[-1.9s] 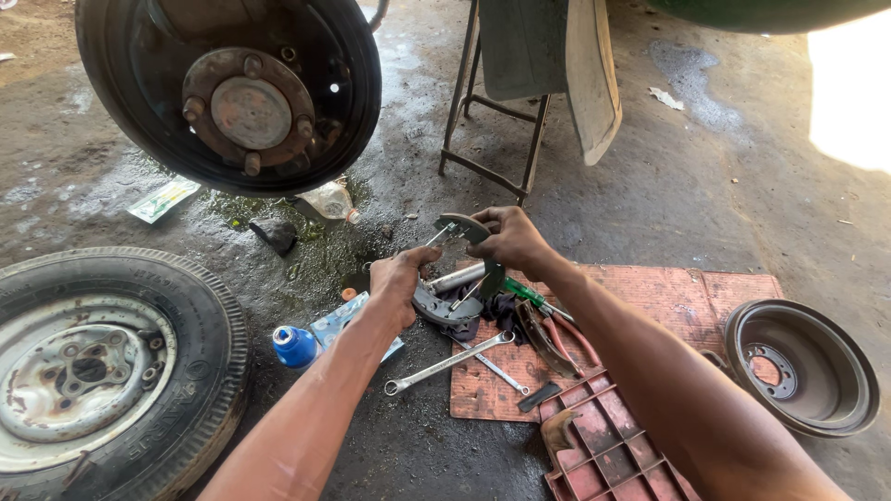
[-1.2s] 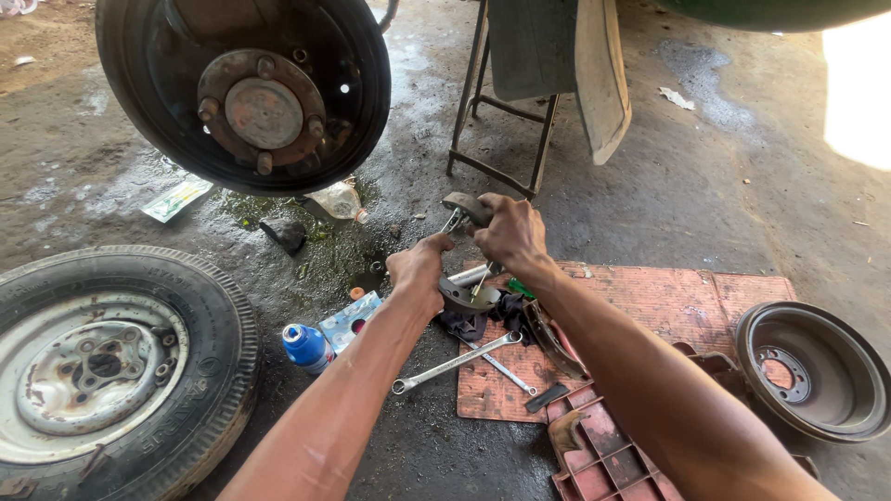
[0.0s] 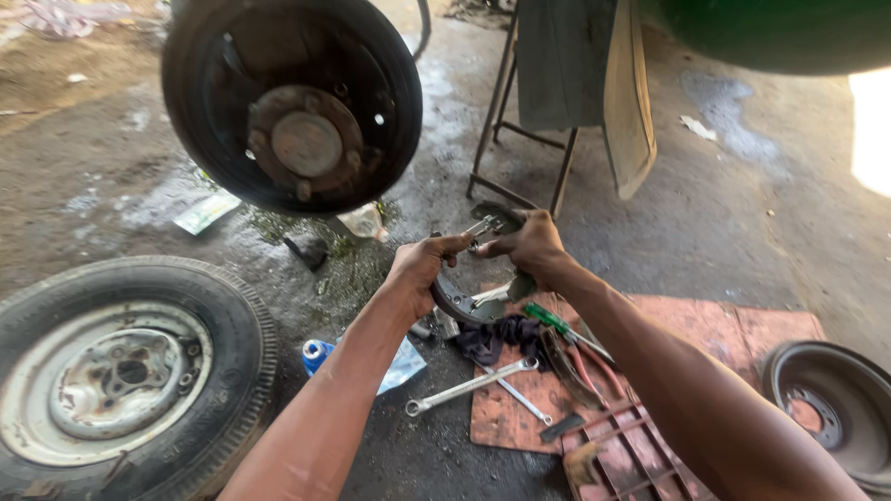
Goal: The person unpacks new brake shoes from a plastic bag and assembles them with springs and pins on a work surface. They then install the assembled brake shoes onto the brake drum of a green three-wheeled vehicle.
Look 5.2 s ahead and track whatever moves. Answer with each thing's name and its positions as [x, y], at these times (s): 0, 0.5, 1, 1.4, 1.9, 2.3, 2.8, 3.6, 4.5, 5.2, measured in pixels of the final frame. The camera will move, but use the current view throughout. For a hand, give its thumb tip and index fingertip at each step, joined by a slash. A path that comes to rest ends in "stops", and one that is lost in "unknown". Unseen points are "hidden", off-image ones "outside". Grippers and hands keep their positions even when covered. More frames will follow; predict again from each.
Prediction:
curved brake shoe pair with springs: [479, 264] [448, 218] [409, 196] [352, 142] [273, 136] [270, 131] [290, 129] [278, 123] [277, 121] [251, 120]
left hand: [466, 237]/[449, 256] [449, 208]/[427, 192] [414, 189]/[394, 195] [335, 114]/[303, 108] [271, 112]/[242, 105] [269, 101]/[242, 88] [273, 116]/[258, 107] [272, 103]/[251, 96] [259, 115]/[247, 107] [224, 90]/[226, 99]
right hand: [487, 244]/[499, 227] [462, 186]/[480, 164] [427, 145]/[437, 126] [392, 93]/[400, 85] [371, 38]/[385, 38] [381, 59]/[392, 77] [417, 50]/[409, 59] [418, 40]/[405, 67] [411, 47]/[397, 76] outside

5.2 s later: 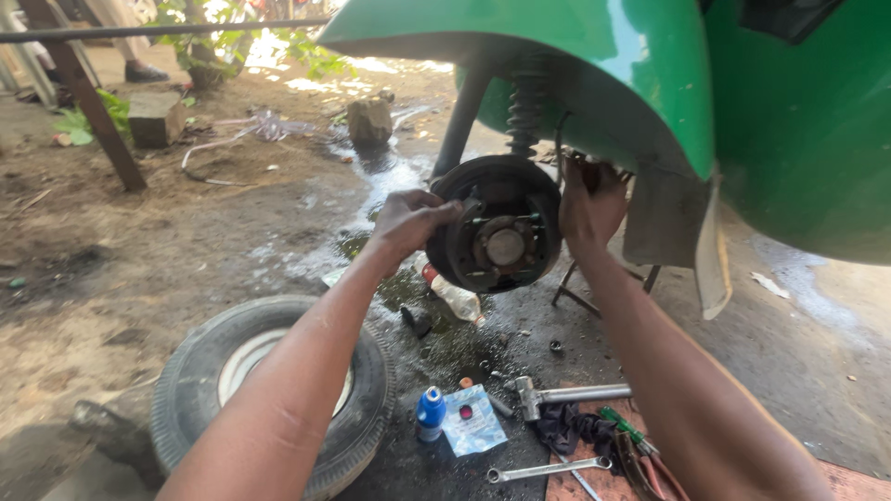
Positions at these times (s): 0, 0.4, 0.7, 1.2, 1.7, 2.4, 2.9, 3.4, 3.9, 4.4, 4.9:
thin metal hold-down pin: hidden hidden hidden hidden hidden [349, 244] [429, 183] [514, 205] [586, 224] [615, 221] [569, 214]
left hand: [457, 212]/[446, 214] [359, 291]/[345, 287] [280, 381]/[270, 362] [250, 456]/[259, 430] [250, 424]/[262, 414] [323, 247]/[327, 216] [431, 197]/[426, 176] [546, 223]/[536, 204] [598, 235]/[586, 225] [594, 232]/[602, 221] [573, 209]/[571, 190]
right hand: [563, 163]/[572, 174] [385, 267]/[387, 257] [341, 353]/[339, 342] [288, 447]/[288, 435] [300, 425]/[283, 417] [351, 231]/[329, 237] [440, 176]/[425, 199] [570, 208]/[567, 235] [605, 221]/[589, 218] [612, 210]/[599, 196] [583, 199]/[578, 213]

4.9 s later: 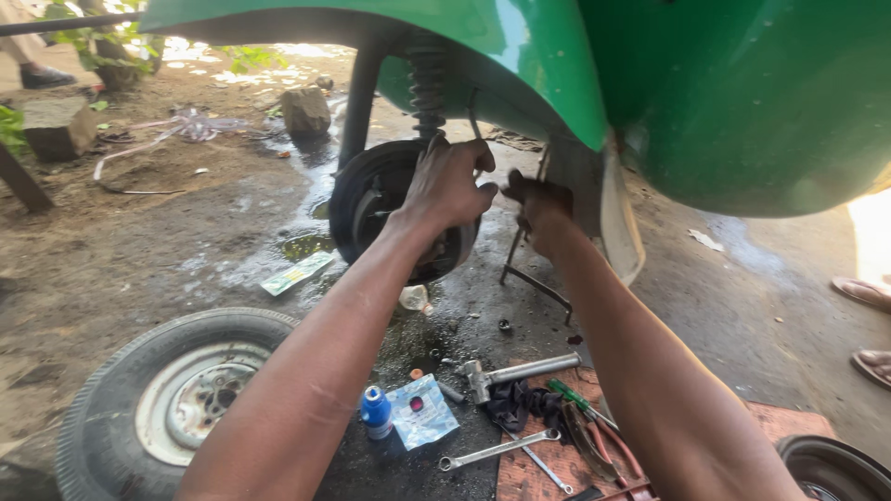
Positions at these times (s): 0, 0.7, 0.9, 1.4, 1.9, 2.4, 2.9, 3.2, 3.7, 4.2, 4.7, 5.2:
curved brake shoe pair with springs: [397, 223] [419, 220] [419, 219] [412, 220] [411, 220] [413, 222] [412, 224] [416, 228] [421, 226] stops
left hand: [491, 186]/[487, 166] [414, 172]/[409, 171] [402, 174]/[397, 174] [395, 175]/[391, 173] [392, 179]/[387, 176] [388, 183]/[383, 178] [404, 175]/[401, 172] [422, 177]/[420, 170] [393, 212]/[368, 218] [386, 217]/[375, 204] [384, 204]/[377, 201] [382, 205]/[377, 197]
right hand: [512, 175]/[511, 189] [479, 214]/[483, 218] [485, 209]/[484, 215] [479, 209]/[477, 215] [468, 198]/[453, 208] [468, 199]/[451, 209] [482, 198]/[475, 213] [507, 164]/[511, 193] [467, 180]/[474, 194] [481, 172]/[476, 213] [492, 162]/[483, 199] [488, 163]/[481, 202]

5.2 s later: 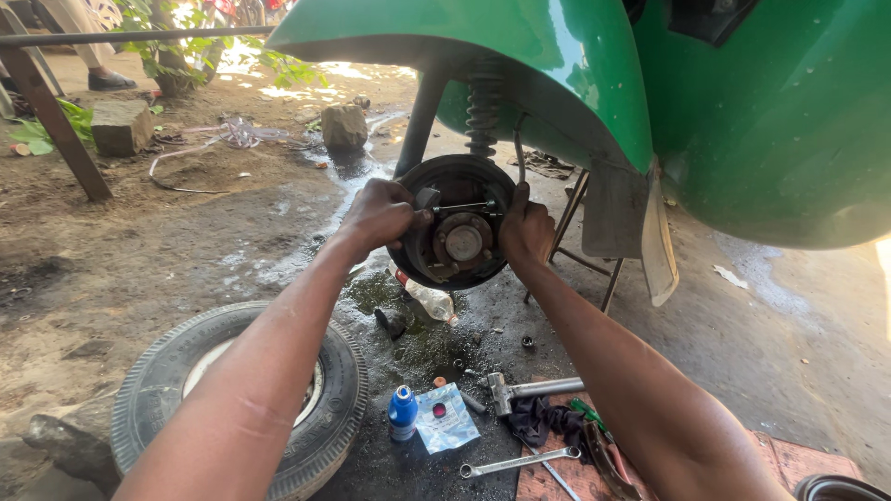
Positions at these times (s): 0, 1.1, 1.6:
right hand: [523, 182]/[512, 219] [545, 193]/[506, 242] [506, 228]/[516, 245]

